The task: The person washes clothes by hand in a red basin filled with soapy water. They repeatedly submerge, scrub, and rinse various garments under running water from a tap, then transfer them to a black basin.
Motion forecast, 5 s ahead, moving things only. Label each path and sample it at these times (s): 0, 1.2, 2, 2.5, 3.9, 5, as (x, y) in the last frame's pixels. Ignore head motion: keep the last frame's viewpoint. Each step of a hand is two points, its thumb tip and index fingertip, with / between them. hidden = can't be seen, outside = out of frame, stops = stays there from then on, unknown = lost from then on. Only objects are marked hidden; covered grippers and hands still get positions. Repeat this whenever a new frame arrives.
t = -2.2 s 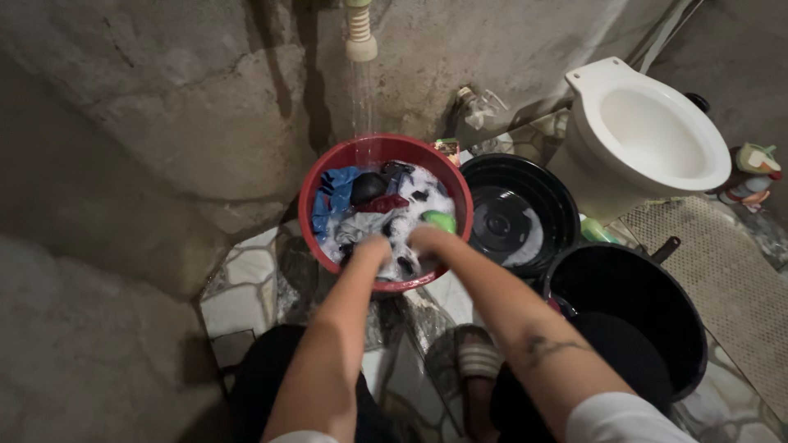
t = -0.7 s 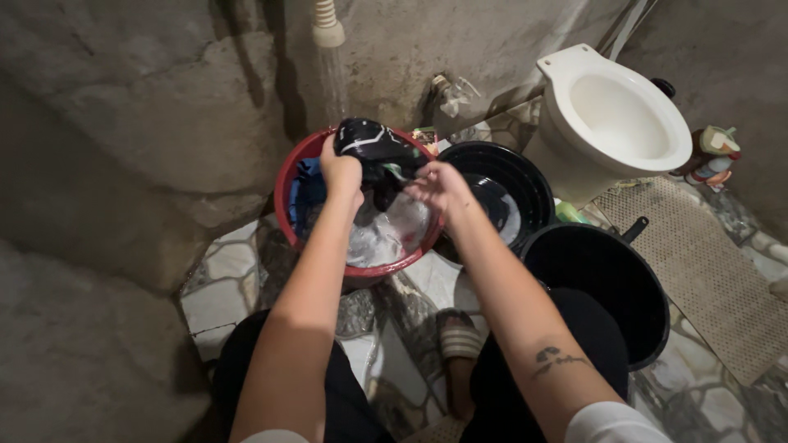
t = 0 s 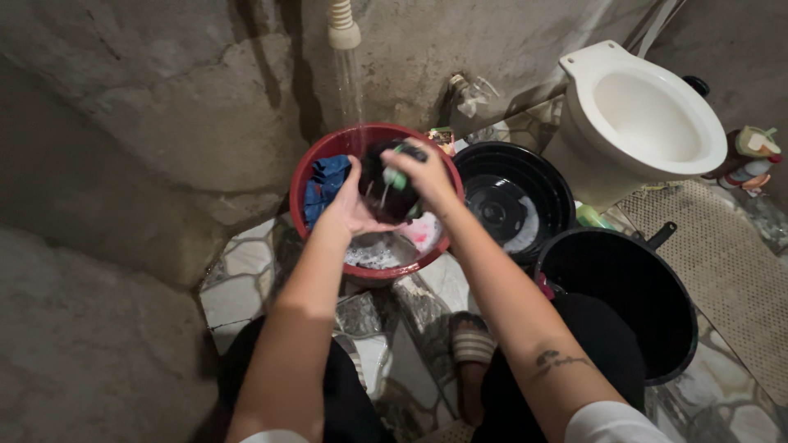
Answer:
black garment with green and white print: (392, 182) (432, 175) (547, 289) stops
gray garment: (376, 251) (376, 251) (376, 251) (381, 222) (350, 171) (360, 183)
left hand: (361, 161)/(394, 188) (412, 144)/(406, 145) (535, 218)/(536, 219) (346, 212)/(344, 205) (338, 154)/(333, 154) (320, 159)/(303, 142)
right hand: (390, 156)/(392, 155) (457, 143)/(445, 145) (587, 194)/(595, 196) (385, 226)/(376, 200) (424, 120)/(436, 103) (429, 116)/(445, 101)

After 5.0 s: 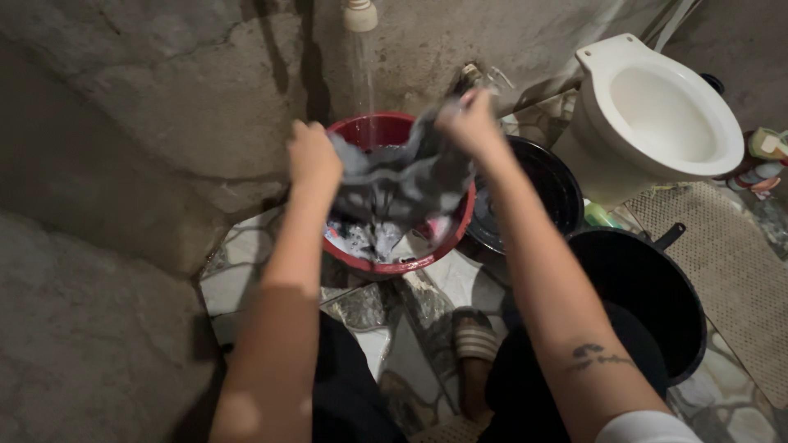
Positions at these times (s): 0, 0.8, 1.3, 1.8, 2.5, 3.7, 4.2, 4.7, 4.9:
gray garment: (394, 178) (395, 204) (391, 209) (411, 126) (387, 213) (412, 137) (410, 157) (394, 185) (387, 195)
left hand: (334, 152)/(317, 134) (373, 232)/(372, 220) (341, 195)/(339, 193) (300, 33)/(307, 23) (371, 231)/(365, 219) (359, 141)/(356, 126) (395, 142)/(412, 136) (353, 148)/(390, 171) (365, 151)/(396, 166)
right hand: (447, 112)/(463, 97) (404, 224)/(405, 213) (428, 198)/(427, 201) (534, 17)/(526, 10) (401, 229)/(408, 200) (483, 85)/(488, 95) (467, 140)/(431, 135) (387, 178)/(404, 172) (386, 189)/(400, 187)

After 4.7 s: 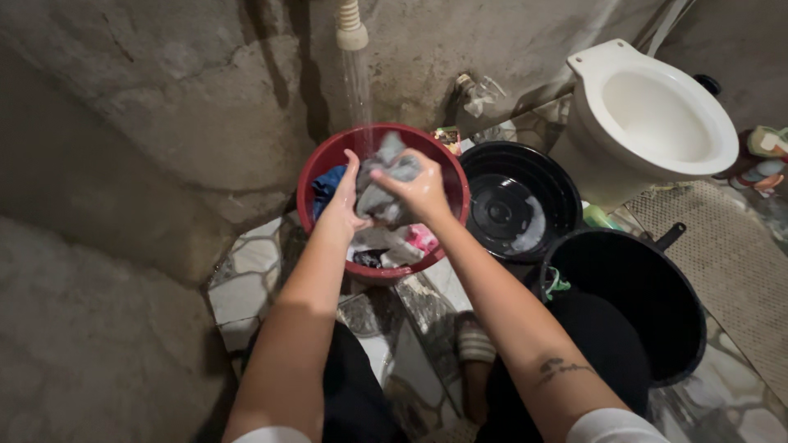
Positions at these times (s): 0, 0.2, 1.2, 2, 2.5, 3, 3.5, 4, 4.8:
gray garment: (387, 185) (381, 194) (409, 183) (618, 204) (574, 287) stops
blue garment with orange stripe: (326, 187) (326, 187) (326, 187) (326, 187) (326, 187) (326, 187) (332, 177) (339, 212) (380, 171)
left hand: (345, 150)/(384, 172) (358, 152)/(390, 166) (406, 163)/(395, 165) (555, 189)/(561, 201) (544, 221)/(544, 224) (372, 201)/(369, 194) (336, 203)/(339, 184) (367, 222)/(358, 211) (338, 143)/(334, 147)
right hand: (378, 177)/(395, 171) (378, 189)/(392, 186) (422, 172)/(404, 171) (665, 168)/(658, 172) (568, 221)/(582, 214) (406, 204)/(407, 177) (392, 224)/(391, 215) (395, 224)/(394, 223) (458, 131)/(448, 133)

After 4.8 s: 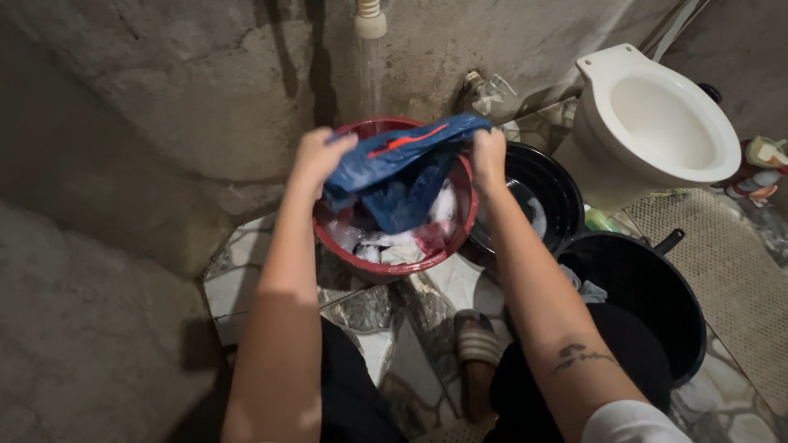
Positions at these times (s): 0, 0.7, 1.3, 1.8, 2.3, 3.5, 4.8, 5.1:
blue garment with orange stripe: (396, 169) (378, 218) (383, 218) (410, 106) (392, 203) (415, 110) (395, 202) (419, 186)
left hand: (355, 138)/(348, 142) (385, 246)/(373, 224) (372, 235)/(370, 223) (391, 197)/(382, 176) (358, 197)/(363, 181) (414, 178)/(395, 161) (382, 158)/(400, 174) (418, 157)/(410, 156)
right hand: (473, 133)/(463, 134) (387, 237)/(377, 211) (392, 239)/(395, 229) outside (402, 185)/(413, 169) (453, 54)/(448, 55) (392, 168)/(395, 175) (431, 162)/(415, 165)

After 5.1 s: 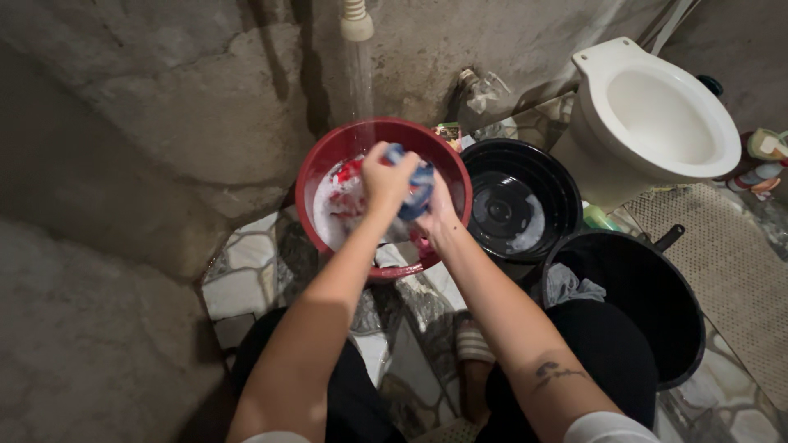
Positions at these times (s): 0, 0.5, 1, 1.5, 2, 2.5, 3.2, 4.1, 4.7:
blue garment with orange stripe: (412, 185) (438, 188) (571, 208) (636, 338) stops
red garment with white print: (348, 176) (348, 176) (348, 176) (348, 176) (347, 176) (350, 194) (359, 124) (374, 205) (375, 221)
left hand: (411, 156)/(403, 155) (446, 190)/(431, 183) (507, 185)/(501, 201) (537, 227)/(537, 231) (354, 210)/(348, 201) (338, 230)/(339, 228) (369, 200)/(362, 165) (358, 228)/(359, 212) (371, 232)/(366, 226)
right hand: (424, 160)/(409, 163) (430, 178)/(414, 178) (573, 162)/(574, 182) (577, 223)/(593, 216) (383, 208)/(374, 178) (359, 236)/(355, 221) (352, 69)/(352, 67) (382, 229)/(377, 210) (377, 230)/(388, 227)

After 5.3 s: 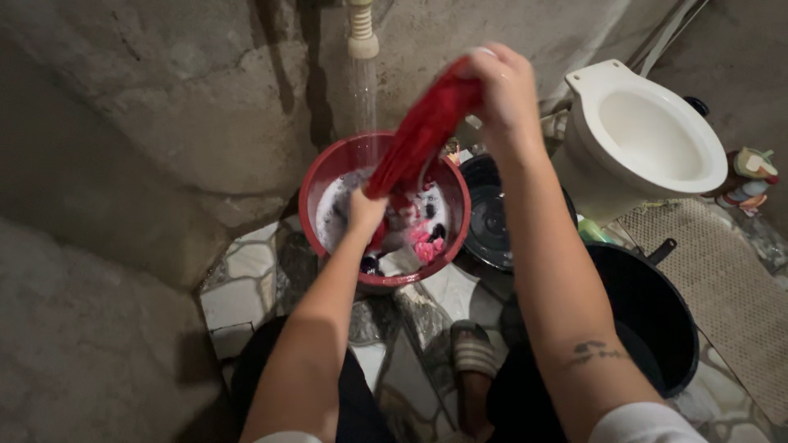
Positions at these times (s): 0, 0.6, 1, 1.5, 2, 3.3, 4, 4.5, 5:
red garment with white print: (421, 133) (406, 164) (404, 191) (410, 186) (423, 198) (568, 305) (568, 305) (568, 305) hidden
small black garment: (388, 187) (388, 187) (388, 187) (388, 187) (388, 187) (388, 187) (388, 187) (380, 233) (386, 142)
left hand: (387, 197)/(380, 182) (390, 146)/(403, 143) (369, 173)/(390, 185) (383, 158)/(379, 167) (428, 179)/(418, 182) (569, 258)/(568, 260) (364, 234)/(361, 225) (361, 244)/(363, 220) (396, 204)/(378, 170)
right hand: (469, 70)/(464, 74) (449, 168)/(406, 173) (427, 153)/(415, 154) (434, 163)/(411, 167) (415, 177)/(406, 185) (609, 264)/(610, 262) (398, 216)/(391, 186) (386, 258)/(394, 253) (400, 78)/(400, 80)

